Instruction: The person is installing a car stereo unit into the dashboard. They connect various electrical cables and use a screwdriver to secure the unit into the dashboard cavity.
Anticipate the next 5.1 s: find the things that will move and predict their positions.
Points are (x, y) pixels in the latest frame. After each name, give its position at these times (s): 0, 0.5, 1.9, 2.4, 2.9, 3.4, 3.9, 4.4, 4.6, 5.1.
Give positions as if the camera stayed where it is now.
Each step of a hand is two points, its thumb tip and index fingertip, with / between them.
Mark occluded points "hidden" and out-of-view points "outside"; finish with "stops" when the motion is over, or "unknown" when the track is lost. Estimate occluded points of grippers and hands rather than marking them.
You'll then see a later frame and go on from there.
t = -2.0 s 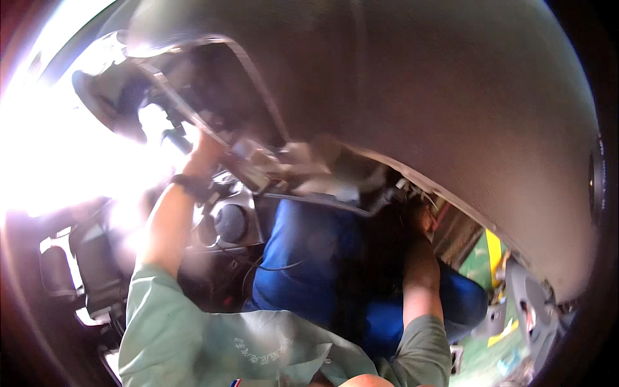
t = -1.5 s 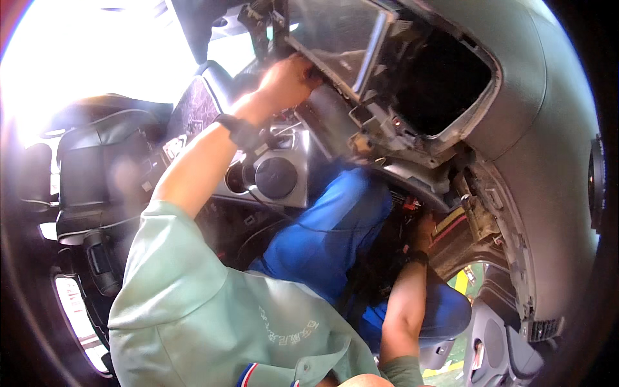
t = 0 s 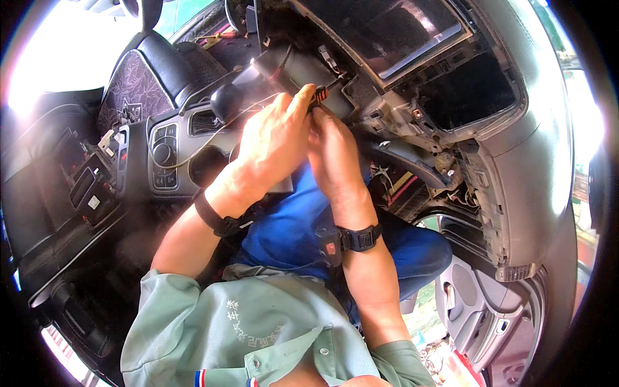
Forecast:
black and orange socket screwdriver: (318, 96) (322, 91) (309, 80) (315, 79) (305, 75) (305, 78) (310, 77) (312, 76) (304, 77) (299, 74)
left hand: (303, 119)/(308, 88) (298, 121)/(318, 83) (304, 71)/(295, 81) (302, 86)/(287, 82) (300, 87)/(292, 75) (284, 84)/(278, 85) (289, 69)/(282, 89) (297, 85)/(275, 76) (295, 78)/(269, 95) (293, 72)/(266, 89)
right hand: (318, 109)/(307, 107) (323, 98)/(312, 96) (324, 80)/(311, 77) (320, 76)/(308, 73) (312, 71)/(300, 73) (321, 73)/(307, 71) (327, 71)/(313, 71) (323, 68)/(309, 71) (318, 75)/(309, 72) (320, 70)/(308, 70)

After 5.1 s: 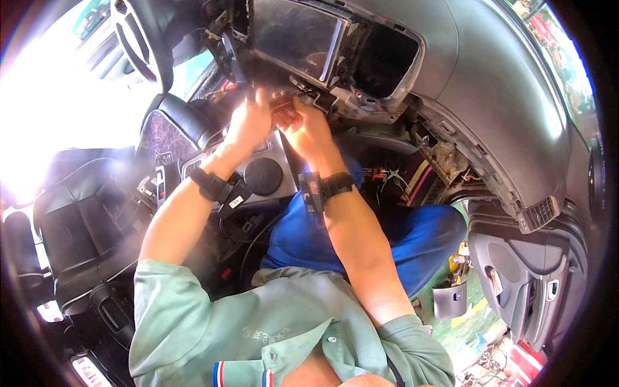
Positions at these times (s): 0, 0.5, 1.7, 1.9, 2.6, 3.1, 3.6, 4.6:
black and orange socket screwdriver: (283, 101) (284, 101) (285, 100) (287, 102) (304, 139) (328, 174) (335, 187) (330, 195)
left hand: (276, 100)/(264, 118) (275, 101)/(263, 114) (276, 107)/(266, 99) (280, 115)/(264, 118) (313, 94)/(314, 88) (310, 97)/(309, 94) (308, 100)/(310, 91) (302, 97)/(306, 89)
right hand: (298, 94)/(290, 97) (298, 93)/(290, 96) (300, 92)/(289, 97) (302, 92)/(291, 98) (303, 122)/(296, 127) (320, 169)/(316, 168) (327, 189)/(324, 187) (323, 197)/(321, 193)

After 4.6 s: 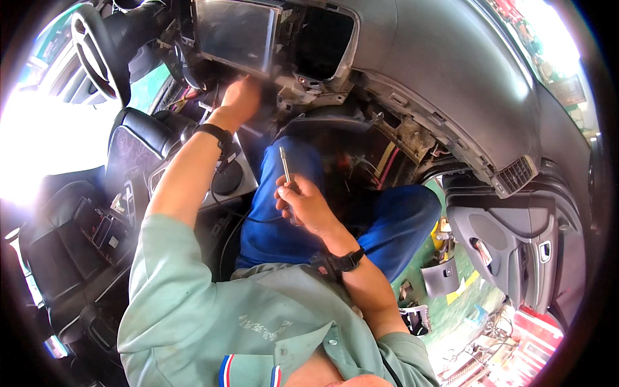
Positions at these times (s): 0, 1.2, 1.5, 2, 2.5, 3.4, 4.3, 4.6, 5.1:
black and orange socket screwdriver: (289, 186) (293, 185) (277, 170) (221, 117) (206, 118) (220, 97) (223, 90) (221, 90) (220, 98)
left hand: (252, 94)/(256, 86) (254, 92)/(256, 87) (235, 99)/(238, 99) (222, 133)/(213, 127) (203, 131)/(201, 125) (218, 111)/(213, 103) (226, 96)/(218, 105) (229, 87)/(223, 106) (218, 86)/(217, 100)
right hand: (282, 189)/(279, 186) (284, 188)/(280, 185) (269, 163)/(263, 165) (221, 107)/(215, 119) (246, 94)/(250, 86) (248, 96)/(254, 80) (231, 89)/(221, 95) (232, 83)/(219, 87) (222, 80)/(220, 91)

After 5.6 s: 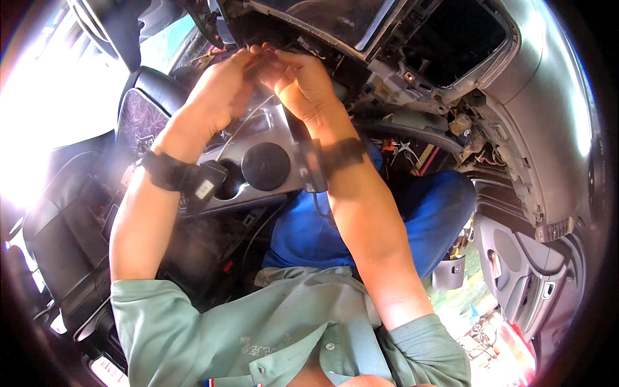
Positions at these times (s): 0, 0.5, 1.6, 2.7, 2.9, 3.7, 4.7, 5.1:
black and orange socket screwdriver: (259, 61) (255, 54) (257, 62) (252, 60) (254, 65) (253, 82) (249, 88) (267, 75)
left hand: (254, 57)/(251, 80) (249, 58)/(237, 76) (254, 77)/(238, 68) (250, 72)/(231, 61) (242, 70)/(232, 76) (257, 88)/(245, 68) (243, 67)/(242, 97) (251, 82)/(248, 101)
right hand: (277, 47)/(268, 47) (272, 42)/(259, 48) (268, 45)/(257, 53) (266, 46)/(257, 54) (268, 50)/(257, 54) (274, 46)/(266, 55) (278, 45)/(268, 50) (280, 52)/(267, 55)

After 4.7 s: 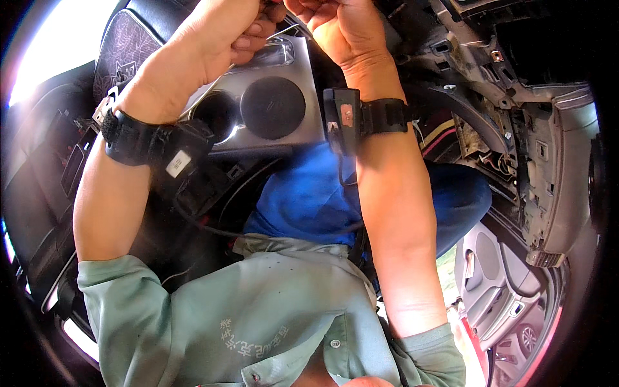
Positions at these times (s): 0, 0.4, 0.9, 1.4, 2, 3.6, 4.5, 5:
black and orange socket screwdriver: (274, 5) outside hidden hidden (313, 70) (361, 147) stops
left hand: outside/(261, 13) outside/(267, 21) outside outside outside outside outside outside
right hand: outside outside outside outside (297, 55)/(301, 79) (352, 144)/(350, 160) stops

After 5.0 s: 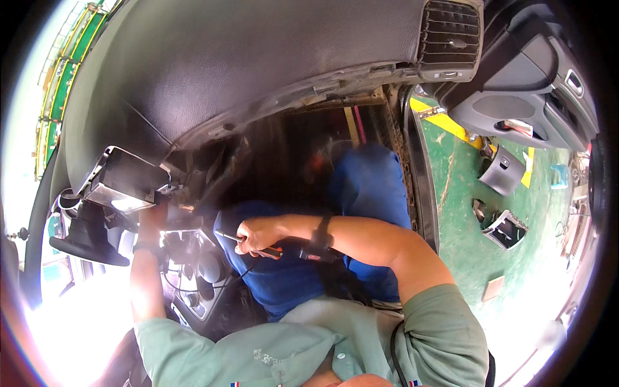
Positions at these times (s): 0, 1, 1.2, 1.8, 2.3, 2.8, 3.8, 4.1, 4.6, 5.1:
black and orange socket screwdriver: (248, 244) (248, 242) (248, 242) (247, 242) (249, 241) (258, 238) (251, 239) (251, 239) (309, 211) hidden
left hand: (163, 199)/(164, 190) (164, 201)/(163, 197) (165, 198)/(163, 193) (163, 199)/(163, 195) (168, 197)/(162, 186) (171, 201)/(166, 192) (165, 201)/(165, 199) (150, 212)/(150, 205) (290, 216)/(292, 205) (287, 225)/(275, 204)
right hand: (239, 252)/(253, 253) (240, 251)/(256, 253) (241, 250)/(256, 253) (240, 251)/(255, 253) (242, 249)/(257, 251) (246, 246)/(261, 247) (243, 245)/(257, 246) (242, 250)/(260, 250) (301, 196)/(292, 200) (338, 172)/(338, 165)

